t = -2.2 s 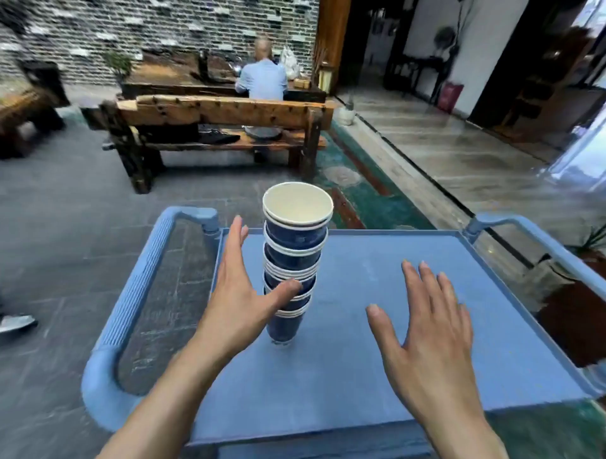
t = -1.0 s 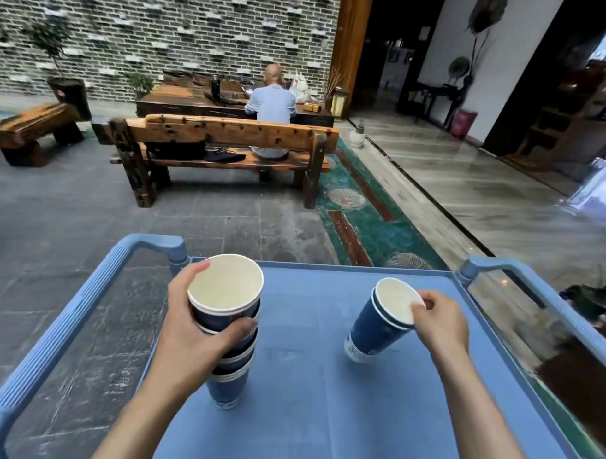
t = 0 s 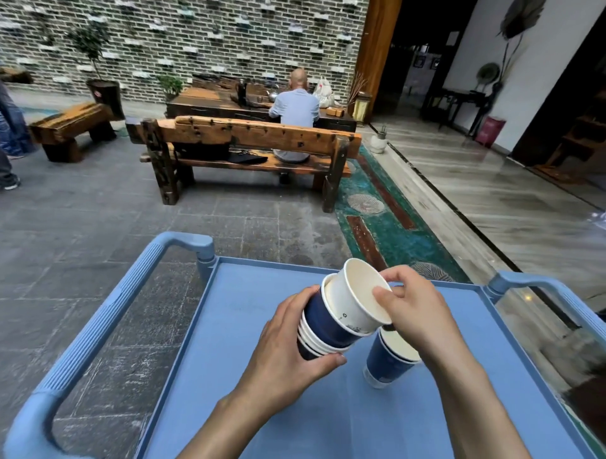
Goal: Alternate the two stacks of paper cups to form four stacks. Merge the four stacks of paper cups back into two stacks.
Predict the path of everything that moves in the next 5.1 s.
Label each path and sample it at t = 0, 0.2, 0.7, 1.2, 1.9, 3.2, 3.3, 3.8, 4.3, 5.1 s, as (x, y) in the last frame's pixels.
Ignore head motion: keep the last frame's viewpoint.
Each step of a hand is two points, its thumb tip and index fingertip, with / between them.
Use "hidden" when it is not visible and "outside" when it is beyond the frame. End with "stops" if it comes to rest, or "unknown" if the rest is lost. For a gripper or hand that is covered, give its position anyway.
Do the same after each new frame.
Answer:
mixed stack of paper cups: (322, 326) (309, 314) (286, 326) (314, 326) (292, 321) (319, 338) (324, 339) (298, 366) (279, 340) (320, 345)
stack of white paper cups: (358, 298) (432, 260) (463, 385) (472, 383) stops
blue paper cup: (327, 320) (320, 299) (297, 297) (326, 308) (405, 334) hidden hidden hidden hidden hidden
pair of white paper cups: hidden hidden hidden hidden (300, 308) (483, 348) (473, 359) (481, 369) hidden hidden
pair of blue paper cups: hidden hidden hidden hidden hidden (343, 331) (348, 330) (339, 340) (425, 323) (435, 330)
white paper cup: hidden hidden hidden hidden hidden hidden hidden hidden (284, 328) (424, 329)
left hand: (346, 361)/(324, 287) (327, 345)/(302, 278) (304, 356)/(275, 281) (328, 363)/(303, 285) (310, 358)/(286, 286) (325, 373)/(313, 312) (330, 374)/(317, 312) (322, 394)/(305, 319) (299, 372)/(270, 305) (340, 379)/(323, 313)
right hand: (375, 287)/(369, 284) (477, 258)/(474, 243) (495, 394)/(491, 382) (348, 311)/(348, 273) (421, 322)/(429, 310) (525, 353)/(515, 345) (506, 361)/(501, 355) (372, 347)/(363, 314) (456, 324)/(446, 305) (494, 351)/(497, 328)

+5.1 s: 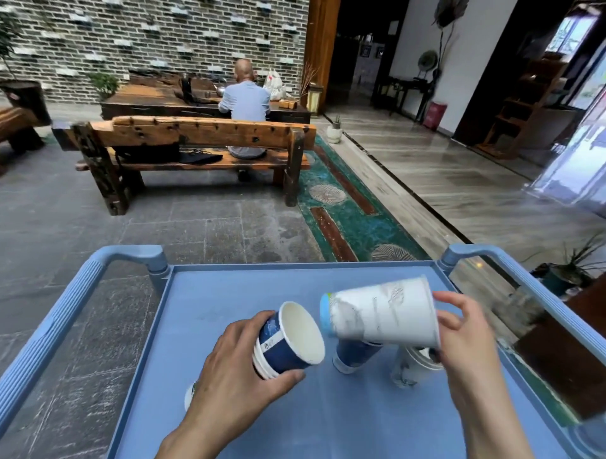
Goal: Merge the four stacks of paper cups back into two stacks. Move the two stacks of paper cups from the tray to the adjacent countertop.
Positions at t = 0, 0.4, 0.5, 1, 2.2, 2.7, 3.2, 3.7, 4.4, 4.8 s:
mixed stack of paper cups: (279, 345) (290, 352) (296, 361) (325, 388) (342, 357) (384, 351) (429, 355) (405, 235) hidden hidden
stack of blue paper cups: (355, 354) (355, 354) (355, 354) (355, 354) (355, 354) (355, 354) (355, 354) (355, 354) (378, 324) (374, 324)
stack of white paper cups: (414, 366) (414, 366) (414, 366) (414, 366) (414, 366) (414, 366) (414, 366) (414, 366) (414, 366) (489, 333)
white paper cup: (382, 312) (460, 328) (437, 336) hidden hidden hidden hidden hidden hidden hidden
blue paper cup: (289, 339) (293, 331) (302, 336) (372, 337) (374, 302) (374, 302) (374, 302) (374, 302) hidden hidden
pair of white paper cups: hidden hidden hidden hidden (373, 351) (413, 349) (456, 357) (537, 303) (438, 337) hidden
left hand: (302, 377)/(280, 312) (307, 367)/(286, 310) (315, 372)/(293, 312) (346, 427)/(319, 324) (386, 420)/(375, 316) (423, 416)/(404, 299) (460, 405)/(438, 295) (420, 236)/(369, 185) (392, 336)/(358, 285) (390, 347)/(353, 298)
right hand: (444, 324)/(446, 301) (495, 334)/(490, 317) (469, 332)/(471, 324) (430, 316)/(424, 294) (378, 346)/(366, 337) (397, 345)/(389, 340) (455, 338)/(447, 330) (580, 318)/(562, 298) (464, 328)/(464, 310) (418, 370)/(445, 323)

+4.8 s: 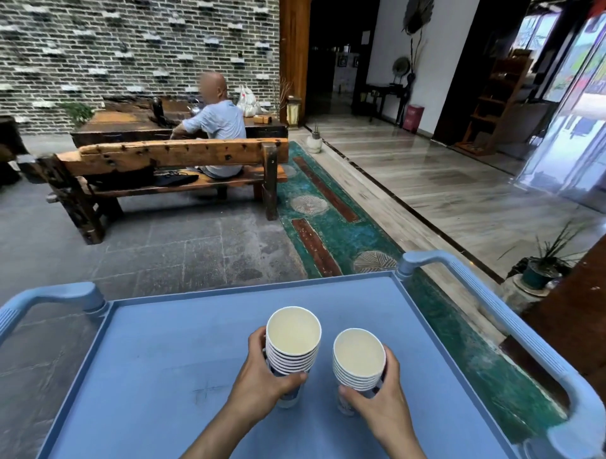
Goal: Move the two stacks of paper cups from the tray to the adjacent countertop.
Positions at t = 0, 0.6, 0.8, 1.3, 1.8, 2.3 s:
stack of blue paper cups: (292, 354) outside outside hidden hidden hidden
stack of white paper cups: (358, 369) outside hidden hidden hidden hidden
left hand: (305, 379)/(272, 327) outside/(232, 416) outside unknown
right hand: (339, 400)/(369, 345) outside unknown

